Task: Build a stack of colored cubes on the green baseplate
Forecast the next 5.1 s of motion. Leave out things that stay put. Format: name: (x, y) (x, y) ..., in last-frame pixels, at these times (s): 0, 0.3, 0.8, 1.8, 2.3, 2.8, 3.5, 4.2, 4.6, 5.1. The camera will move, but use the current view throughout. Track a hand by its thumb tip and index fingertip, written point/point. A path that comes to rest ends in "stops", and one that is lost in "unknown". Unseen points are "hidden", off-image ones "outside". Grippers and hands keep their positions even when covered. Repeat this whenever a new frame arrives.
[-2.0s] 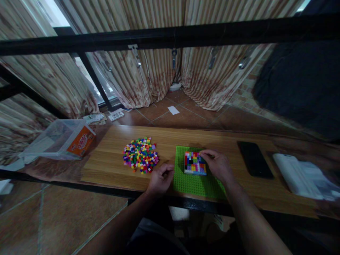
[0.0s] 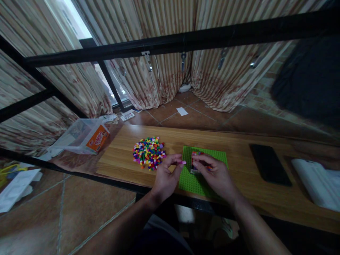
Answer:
light pink cube: (184, 162) (191, 162) (208, 153) (206, 155) (206, 155) (206, 155) hidden hidden hidden hidden
magenta cube: hidden hidden hidden hidden hidden hidden (189, 165) (213, 153) (208, 156) (207, 155)
left hand: (182, 163)/(181, 158) (189, 164)/(189, 158) (184, 164)/(185, 162) (178, 170)/(182, 170) (179, 171)/(182, 171) (178, 171)/(182, 170) (191, 167)/(188, 161) (181, 171)/(181, 170) (181, 173)/(183, 173) (181, 173)/(184, 173)
right hand: (194, 163)/(191, 159) (193, 165)/(189, 163) (211, 155)/(206, 154) (206, 155)/(207, 158) (205, 155)/(208, 156) (206, 154)/(209, 156) (191, 168)/(186, 164) (213, 154)/(211, 155) (209, 157)/(208, 157) (207, 156)/(206, 156)

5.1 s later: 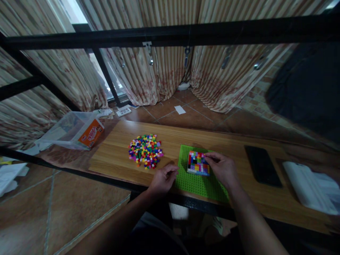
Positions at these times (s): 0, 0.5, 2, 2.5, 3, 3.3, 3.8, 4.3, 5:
lavender cube: hidden hidden hidden (167, 147) (192, 162) (192, 162) (221, 150) (208, 153) (205, 154)
purple cube: hidden hidden hidden hidden hidden hidden (184, 160) (176, 165) (176, 164)
left hand: (178, 173)/(180, 172) (177, 173)/(180, 172) (159, 145)/(157, 140) (167, 147)/(169, 147) (194, 162)/(191, 157) (192, 164)/(191, 160) (185, 160)/(187, 158) (176, 166)/(180, 166) (175, 166)/(179, 167)
right hand: (205, 156)/(203, 156) (205, 156)/(205, 154) (209, 153)/(210, 151) (210, 151)/(209, 150) (195, 163)/(190, 161) (194, 162)/(189, 162) (220, 151)/(217, 151) (211, 154)/(206, 155) (208, 154)/(203, 155)

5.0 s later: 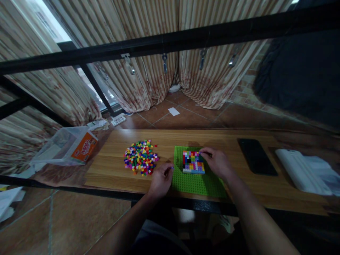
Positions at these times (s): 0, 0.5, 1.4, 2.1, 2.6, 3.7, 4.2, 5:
purple cube: (173, 167) (172, 167) (184, 164) (207, 153) (202, 155) (200, 154) (200, 154) hidden
left hand: (171, 170)/(176, 169) (172, 169)/(175, 168) (186, 167)/(181, 160) (174, 170)/(174, 168) (175, 173)/(176, 170) (175, 173)/(177, 172) (175, 174)/(177, 172) (152, 174)/(148, 163)
right hand: (202, 153)/(198, 154) (200, 154)/(196, 152) (187, 166)/(183, 165) (209, 155)/(208, 155) (204, 157)/(202, 157) (203, 151)/(202, 153) (199, 152)/(198, 154) (187, 166)/(189, 152)

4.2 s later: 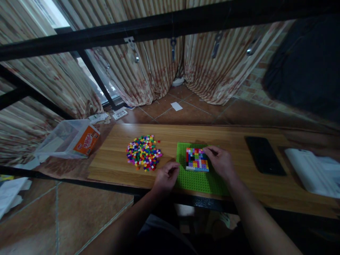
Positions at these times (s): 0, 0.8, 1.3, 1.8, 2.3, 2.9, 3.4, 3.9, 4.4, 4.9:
bright pink cube: hidden hidden hidden hidden hidden (187, 158) (190, 161) (209, 148) (192, 150) (191, 150)
left hand: (179, 170)/(180, 169) (155, 170)/(151, 158) (161, 162)/(145, 146) (160, 159)/(154, 146) (162, 157)/(165, 157) (186, 156)/(185, 154) (192, 161)/(190, 157) (191, 167)/(189, 154) (193, 173)/(189, 154) (195, 171)/(190, 151)
right hand: (204, 149)/(202, 151) (191, 163)/(194, 149) (188, 167)/(190, 150) (190, 164)/(197, 147) (199, 156)/(203, 143) (202, 158)/(197, 154) (193, 163)/(189, 162) (212, 150)/(207, 149) (195, 152)/(192, 152) (193, 150)/(192, 152)

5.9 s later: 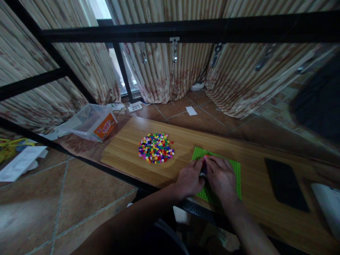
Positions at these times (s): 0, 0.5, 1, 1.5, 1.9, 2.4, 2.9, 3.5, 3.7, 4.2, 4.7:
pink cube: hidden hidden hidden hidden (191, 166) (198, 172) (215, 163) (208, 161) (208, 161) (208, 160) (208, 158)
left hand: (203, 180)/(205, 159) (194, 179)/(197, 163) (165, 163)/(170, 160) (170, 157)/(172, 158) (195, 167)/(192, 170) (202, 176)/(198, 177) (197, 172)/(195, 171) (190, 178)/(194, 177) stops
right hand: (208, 164)/(203, 160) (220, 163)/(215, 160) (219, 163)/(215, 161) (219, 163)/(215, 160) (203, 172)/(198, 166) (201, 177)/(195, 174) (215, 166)/(212, 165) (209, 161)/(208, 160) (209, 160)/(209, 160) (209, 161)/(209, 161) (210, 157)/(210, 156)

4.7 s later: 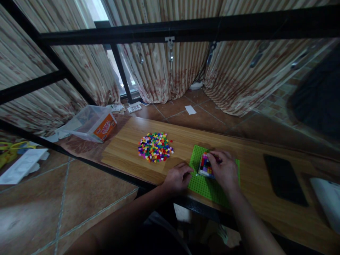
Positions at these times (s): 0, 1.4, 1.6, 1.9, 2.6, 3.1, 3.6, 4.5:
white cube: hidden (173, 152) (173, 152) (175, 153) (199, 166) (215, 158) (208, 160) (210, 156)
left hand: (190, 176)/(195, 174) (171, 153)/(175, 153) (171, 152)/(174, 152) (174, 153)/(177, 154) (199, 163)/(198, 166) (194, 170)/(194, 171) (192, 174)/(195, 175) (190, 172)/(192, 174)
right hand: (209, 154)/(209, 154) (219, 155)/(216, 156) (220, 154)/(216, 155) (221, 154)/(217, 154) (199, 168)/(197, 164) (218, 159)/(215, 159) (211, 157)/(209, 159) (209, 157)/(210, 155)

